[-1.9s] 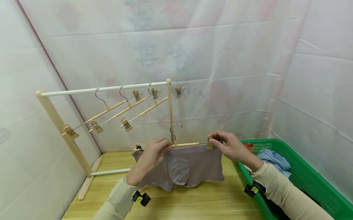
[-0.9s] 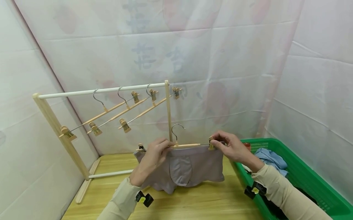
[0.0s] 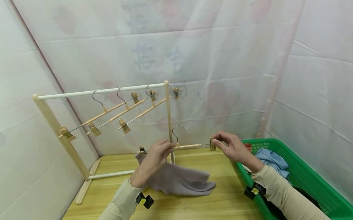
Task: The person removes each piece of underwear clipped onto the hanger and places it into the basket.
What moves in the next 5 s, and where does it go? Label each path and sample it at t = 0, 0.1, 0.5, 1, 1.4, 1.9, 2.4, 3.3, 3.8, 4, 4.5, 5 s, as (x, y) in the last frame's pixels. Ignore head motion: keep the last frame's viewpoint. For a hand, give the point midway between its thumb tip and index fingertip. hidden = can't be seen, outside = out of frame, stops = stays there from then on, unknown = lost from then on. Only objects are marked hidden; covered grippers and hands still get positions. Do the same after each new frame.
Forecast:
mauve boxer briefs: (178, 180) (174, 187) (175, 188) (177, 189) (176, 191) (177, 192) (177, 193) (177, 191) (178, 191) (177, 191) (177, 191) (179, 195)
wooden clip hanger: (178, 147) (178, 147) (180, 147) (185, 147) (187, 150) (188, 151) (190, 152) (198, 150) stops
left hand: (178, 150) (178, 151) (180, 151) (184, 151) (186, 154) (187, 156) (178, 154) (164, 152) stops
right hand: (215, 143) (215, 143) (213, 138) (196, 144) (190, 152) (190, 157) (191, 158) (200, 156) stops

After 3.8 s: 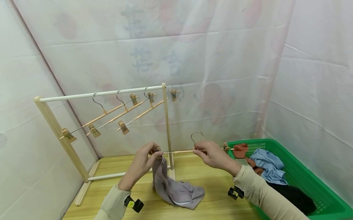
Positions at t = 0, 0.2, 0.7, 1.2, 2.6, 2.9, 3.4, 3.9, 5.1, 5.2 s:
wooden clip hanger: (195, 150) (194, 150) (194, 150) (193, 150) (186, 151) (184, 151) (182, 149) (176, 148) (169, 149) (168, 149)
left hand: (163, 153) (162, 153) (162, 153) (162, 152) (184, 154) (183, 156) (180, 156) (175, 153) (169, 153) (168, 153)
right hand: (196, 156) (196, 156) (195, 155) (195, 155) (188, 155) (186, 156) (184, 151) (179, 170) (169, 184) (168, 186)

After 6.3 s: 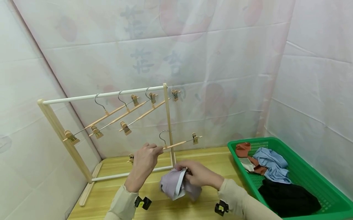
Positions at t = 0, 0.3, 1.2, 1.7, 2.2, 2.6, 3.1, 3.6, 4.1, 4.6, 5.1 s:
mauve boxer briefs: (179, 185) (191, 182) (251, 154) (260, 163) (260, 176) (257, 179) (251, 174) stops
wooden clip hanger: (165, 148) (164, 148) (163, 149) (162, 150) (161, 151) (161, 152) (159, 155) (153, 158) (141, 162) (127, 162) (101, 152)
left hand: (165, 153) (164, 153) (162, 155) (161, 155) (159, 156) (159, 158) (158, 161) (152, 165) (139, 169) (125, 169) (99, 157)
right hand: (184, 177) (199, 173) (261, 143) (271, 155) (265, 169) (259, 170) (243, 150) (212, 136) (181, 127) (169, 124) (169, 124)

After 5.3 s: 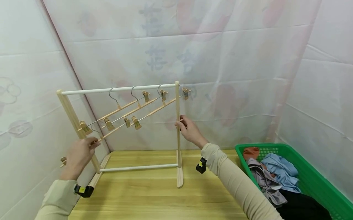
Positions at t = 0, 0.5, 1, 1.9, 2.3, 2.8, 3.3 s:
wooden clip hanger: (100, 139) (86, 126) (82, 113) (95, 110) (98, 110) stops
left hand: (98, 144) (79, 132) (78, 117) (91, 114) (89, 114) (83, 111) (85, 94)
right hand: (178, 121) (178, 121) (178, 121) (178, 121) (178, 121) (179, 120) (199, 102)

